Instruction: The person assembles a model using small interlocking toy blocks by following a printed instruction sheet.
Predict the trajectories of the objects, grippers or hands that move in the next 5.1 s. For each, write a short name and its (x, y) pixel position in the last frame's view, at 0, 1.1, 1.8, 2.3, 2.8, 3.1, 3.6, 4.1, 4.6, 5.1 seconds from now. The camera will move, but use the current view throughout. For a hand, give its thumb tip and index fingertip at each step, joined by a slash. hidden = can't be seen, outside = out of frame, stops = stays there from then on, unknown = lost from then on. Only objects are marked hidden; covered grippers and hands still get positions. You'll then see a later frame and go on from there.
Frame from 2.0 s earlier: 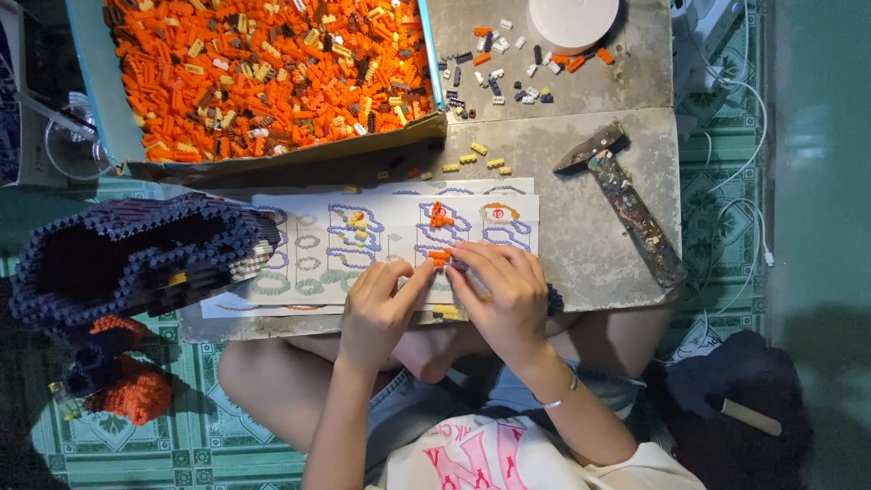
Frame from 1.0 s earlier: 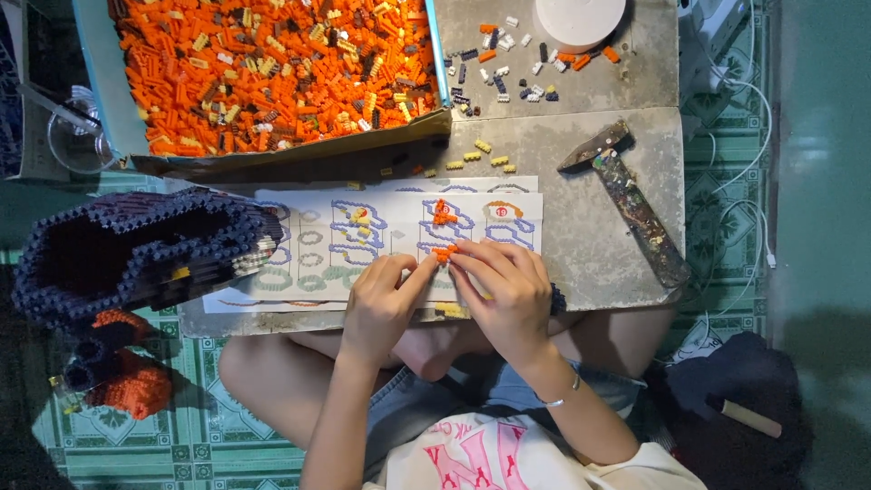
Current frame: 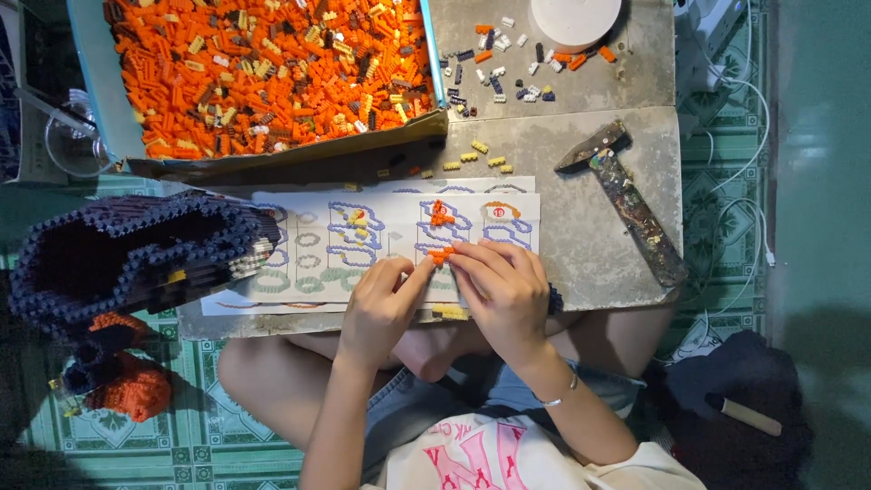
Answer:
orange, yellow and navy block assembly: (480, 286) (479, 284) (472, 304) (471, 320) stops
left hand: (424, 271)/(434, 263) (421, 268)/(437, 261) (439, 280)/(419, 261) (439, 277)/(431, 263) (451, 270)/(448, 254) (452, 269)/(449, 252) (452, 269)/(449, 253) (454, 269)/(450, 257) (445, 270)/(440, 248) (453, 268)/(450, 252)
right hand: (455, 268)/(451, 259) (454, 274)/(435, 259) (460, 267)/(454, 254) (465, 284)/(461, 257) (463, 274)/(463, 259) stops

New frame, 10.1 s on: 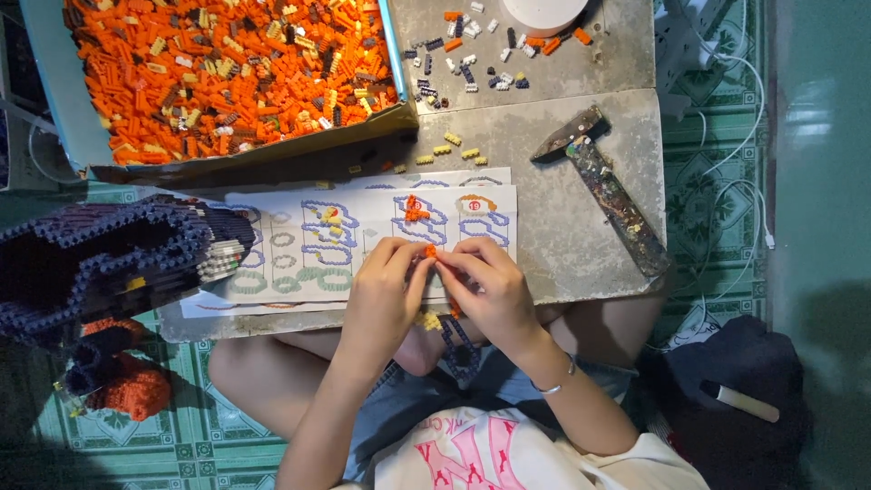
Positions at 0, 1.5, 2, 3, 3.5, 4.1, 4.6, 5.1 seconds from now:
orange, yellow and navy block assembly: (449, 316) (433, 323) (430, 324) (436, 320) stops
left hand: (431, 260)/(427, 249) (420, 272)/(415, 254) (417, 268)/(413, 249) (414, 269)/(409, 257) (414, 268)/(409, 258) (414, 269)/(411, 261) (402, 278)/(417, 259) (406, 277)/(418, 261)

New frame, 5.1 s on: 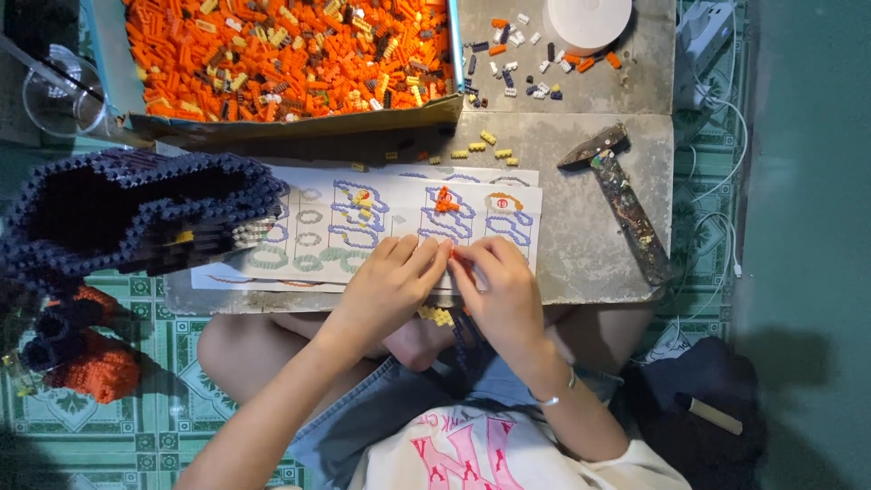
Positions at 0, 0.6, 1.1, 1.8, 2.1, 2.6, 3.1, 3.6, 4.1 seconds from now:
orange, yellow and navy block assembly: (457, 310) (458, 312) (487, 263) (486, 256) stops
left hand: (431, 266)/(445, 251) (403, 275)/(443, 243) (400, 260)/(421, 229) (392, 265)/(403, 252) (404, 260)/(410, 264) (405, 259)/(411, 265) (406, 257)/(408, 265) (400, 254)/(400, 259) (404, 259)/(396, 262)
right hand: (453, 261)/(455, 255) (474, 373)/(466, 346) (539, 279)/(543, 253) (571, 133)/(551, 116) (482, 186)/(469, 170) (487, 203)/(469, 183) (485, 91)/(458, 77) outside outside

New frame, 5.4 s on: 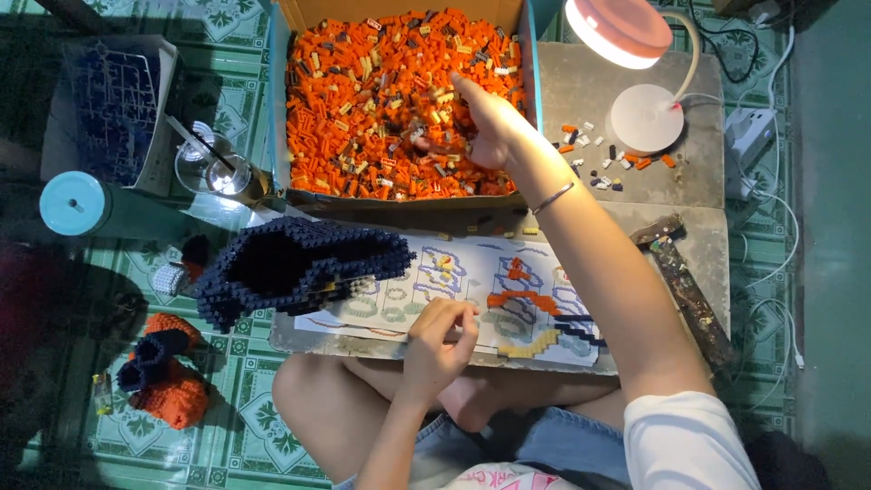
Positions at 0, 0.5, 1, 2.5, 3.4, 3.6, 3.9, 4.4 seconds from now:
handful of mostly orange bricks: (444, 116) (467, 107) (476, 102) (475, 106) (471, 111) (470, 110) (467, 113) (461, 110)
left hand: (468, 315)/(476, 319) (439, 177)/(452, 162) (470, 162)/(462, 152) (464, 172)/(464, 171) (531, 273)/(533, 262) (554, 255)/(565, 229) (551, 260)/(543, 247) (412, 126)/(425, 98)
right hand: (449, 73)/(438, 99) (493, 81)/(465, 90) (507, 81)/(481, 77) (503, 82)/(479, 78) (499, 83)/(478, 82) (495, 79)/(468, 81) (492, 81)/(462, 83) (486, 78)/(456, 83)

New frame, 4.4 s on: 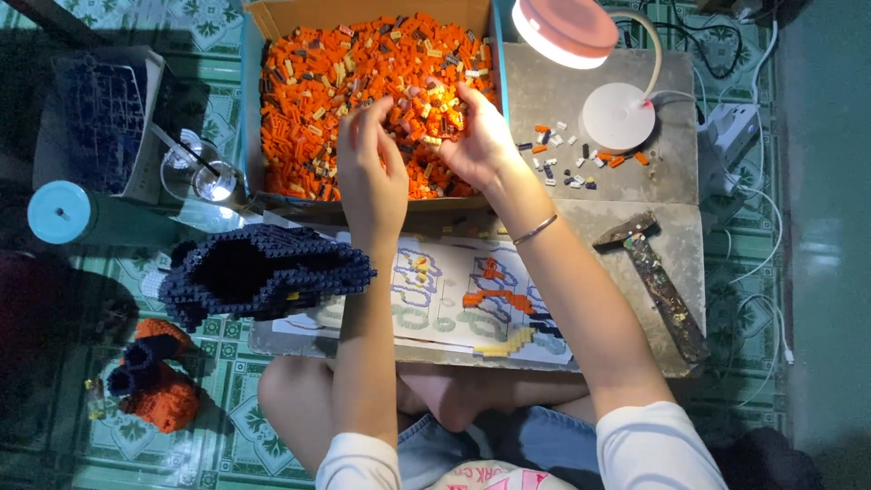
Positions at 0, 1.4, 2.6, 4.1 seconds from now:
left hand: (378, 131)/(389, 104) (414, 137)/(406, 122) (395, 126)/(395, 123) (503, 261)/(508, 255)

